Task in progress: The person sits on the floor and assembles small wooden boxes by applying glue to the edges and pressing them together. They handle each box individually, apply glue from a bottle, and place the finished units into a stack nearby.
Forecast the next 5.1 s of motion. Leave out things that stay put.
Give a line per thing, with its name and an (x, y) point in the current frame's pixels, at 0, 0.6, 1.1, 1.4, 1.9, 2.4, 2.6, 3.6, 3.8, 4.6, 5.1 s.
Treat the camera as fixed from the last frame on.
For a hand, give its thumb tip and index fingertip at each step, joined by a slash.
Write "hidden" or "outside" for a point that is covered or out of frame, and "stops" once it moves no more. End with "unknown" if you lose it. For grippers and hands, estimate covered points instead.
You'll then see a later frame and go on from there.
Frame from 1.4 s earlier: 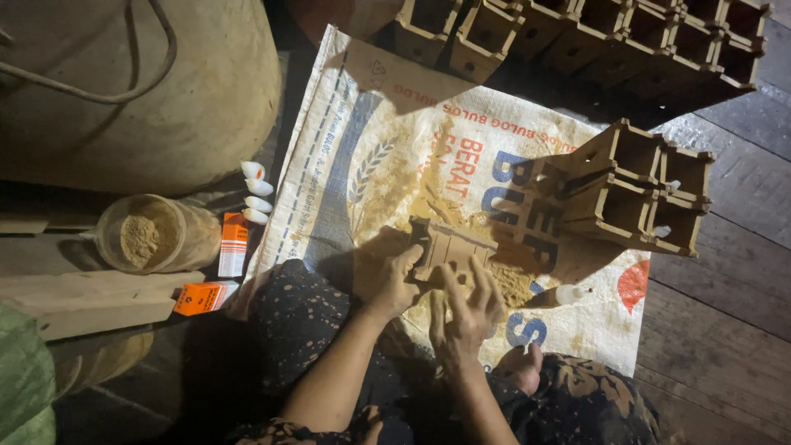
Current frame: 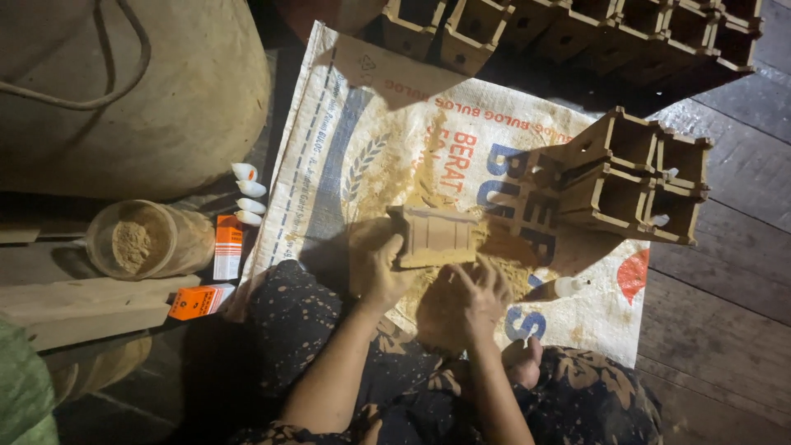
small wooden box: (434, 237) (449, 249) (447, 246) (447, 248) (450, 252) (450, 250) (451, 254) (447, 250) (447, 252) (444, 248) (451, 256)
left hand: (428, 261)/(417, 264) (436, 274)/(427, 270) (440, 272)/(428, 277) (446, 275)/(429, 277) (418, 262)/(407, 260) (436, 285)/(422, 272) (434, 283)/(422, 271) (427, 268)/(422, 272) (427, 268)/(418, 273) (431, 259)/(414, 256) (440, 279)/(429, 277)
right hand: (470, 287)/(450, 268) (434, 286)/(436, 281) (421, 276)/(438, 268) (418, 276)/(444, 269) (495, 277)/(497, 274) (479, 275)/(489, 260) (458, 275)/(486, 259) (433, 300)/(451, 274) (442, 297)/(453, 278) (473, 315)/(472, 298) (471, 292)/(474, 290)

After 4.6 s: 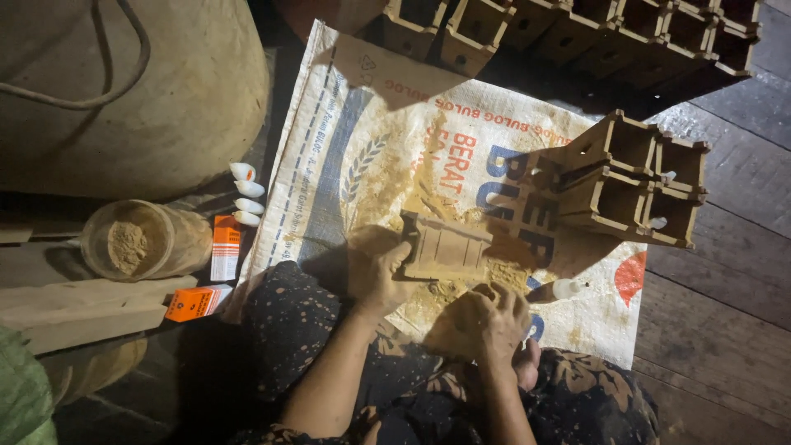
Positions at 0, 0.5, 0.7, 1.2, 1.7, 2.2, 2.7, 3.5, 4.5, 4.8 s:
left hand: (432, 258)/(414, 256) (440, 278)/(429, 277) (417, 278)/(408, 252) (437, 290)/(426, 281) (432, 287)/(422, 278) (429, 287)/(418, 277) (436, 289)/(430, 263) (432, 270)/(433, 271) (421, 277)/(429, 276) (428, 278)/(420, 247)
right hand: (472, 314)/(471, 297) (471, 291)/(474, 289) (474, 289)/(484, 275) (469, 290)/(488, 280) (477, 289)/(487, 277) (468, 295)/(489, 279) (470, 295)/(487, 279) (495, 287)/(493, 272) (434, 281)/(437, 277) (420, 294)/(431, 271)

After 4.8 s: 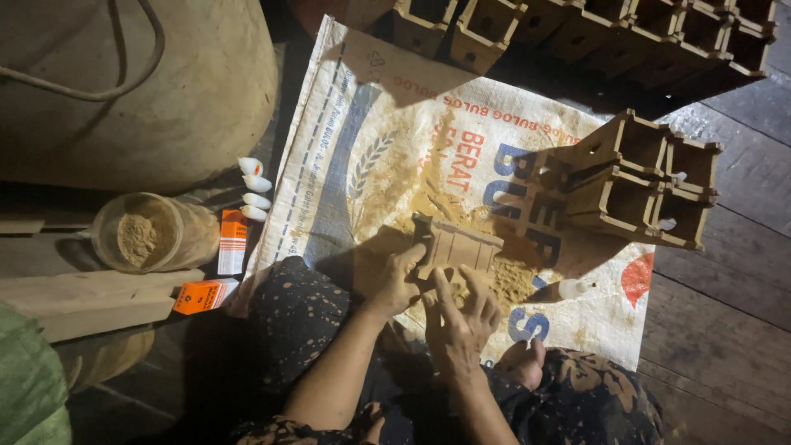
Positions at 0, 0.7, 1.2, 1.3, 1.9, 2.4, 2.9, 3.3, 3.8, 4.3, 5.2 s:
left hand: (434, 277)/(427, 246) (437, 269)/(428, 275) (447, 276)/(437, 275) (435, 273)/(435, 273) (439, 265)/(437, 268) (437, 267)/(430, 276) (453, 274)/(437, 273) (439, 281)/(428, 283) (452, 278)/(433, 281) (443, 277)/(431, 277) (430, 274)/(422, 280)
right hand: (427, 293)/(438, 269) (421, 295)/(429, 275) (435, 293)/(444, 287) (432, 290)/(446, 269) (432, 295)/(438, 287) (472, 314)/(478, 301) (435, 282)/(442, 283) (441, 275)/(452, 271) (427, 278)/(453, 269) (487, 298)/(490, 296) (462, 298)/(446, 274)

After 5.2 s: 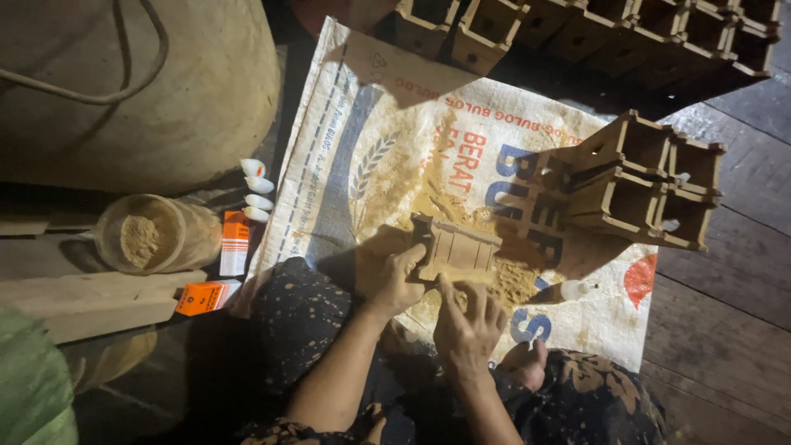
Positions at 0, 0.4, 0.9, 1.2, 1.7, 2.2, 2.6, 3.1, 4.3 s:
left hand: (430, 273)/(423, 279) (438, 269)/(425, 278) (431, 277)/(433, 269) (443, 271)/(437, 273) (419, 280)/(425, 246) (442, 277)/(436, 263) (446, 273)/(437, 271) (445, 274)/(432, 276) (445, 275)/(428, 277)
right hand: (463, 297)/(446, 273) (464, 302)/(444, 276) (466, 297)/(451, 270) (473, 292)/(461, 274) (459, 291)/(443, 274) (467, 287)/(452, 273) (483, 290)/(470, 291) (480, 320)/(482, 302) (469, 292)/(452, 281)

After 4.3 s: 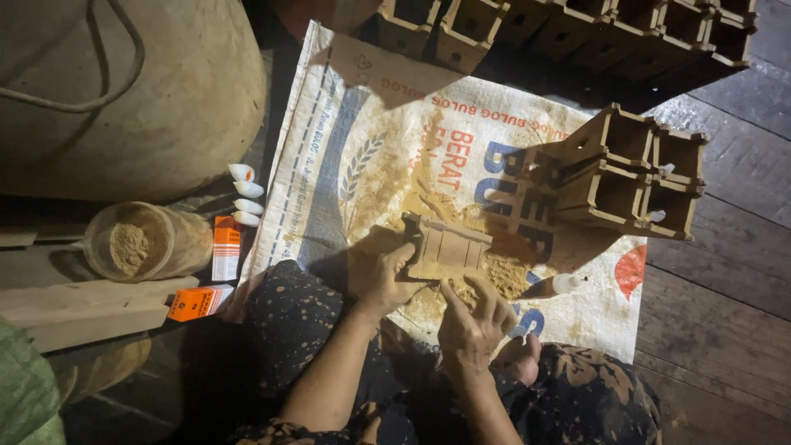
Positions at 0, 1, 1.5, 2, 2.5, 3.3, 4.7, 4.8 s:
white glue bottle: (564, 283) (564, 283) (564, 283) (564, 283) (564, 283) (513, 289) (422, 301) (423, 302)
left hand: (436, 273)/(419, 276) (440, 278)/(426, 274) (439, 278)/(436, 263) (439, 276)/(425, 268) (427, 268)/(413, 266) (425, 262)/(416, 272) (384, 258)/(400, 268) (404, 250)/(407, 270)
right hand: (460, 289)/(442, 279) (462, 284)/(448, 282) (459, 276)/(451, 266) (461, 282)/(460, 270) (544, 299)/(581, 296) (500, 294)/(520, 284) (425, 299)/(430, 291) (425, 299)/(431, 290)

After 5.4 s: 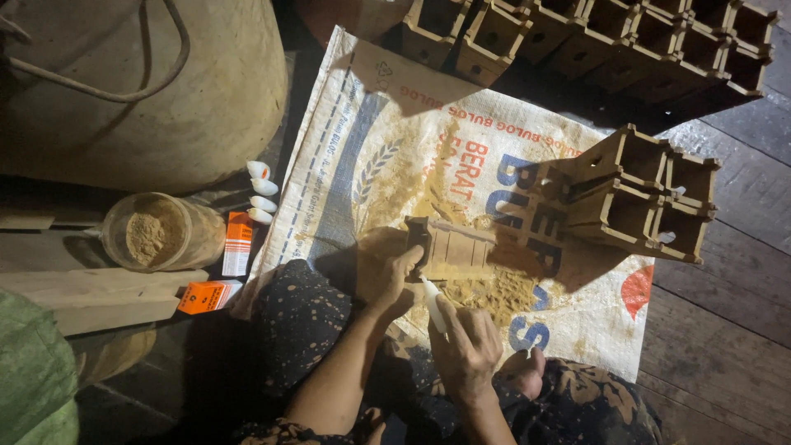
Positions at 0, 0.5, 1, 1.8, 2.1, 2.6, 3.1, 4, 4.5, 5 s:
white glue bottle: (436, 307) (436, 308) (438, 308) (452, 308) (457, 308) (463, 308) (470, 308) (480, 306) (485, 306) (493, 306)
left hand: (404, 259)/(413, 276) (422, 263)/(422, 248) (416, 256)/(415, 275) (439, 273)/(423, 278) (441, 272)/(426, 279) (443, 271)/(426, 278) (438, 271)/(425, 280) stops
right hand: (434, 307)/(443, 298) (434, 307)/(439, 298) (438, 305)/(441, 298) (451, 305)/(455, 298) (456, 305)/(459, 297) (466, 304)/(466, 300) (470, 304)/(471, 298) (480, 305)/(482, 298) (484, 303)/(489, 296) (489, 302)/(494, 296)

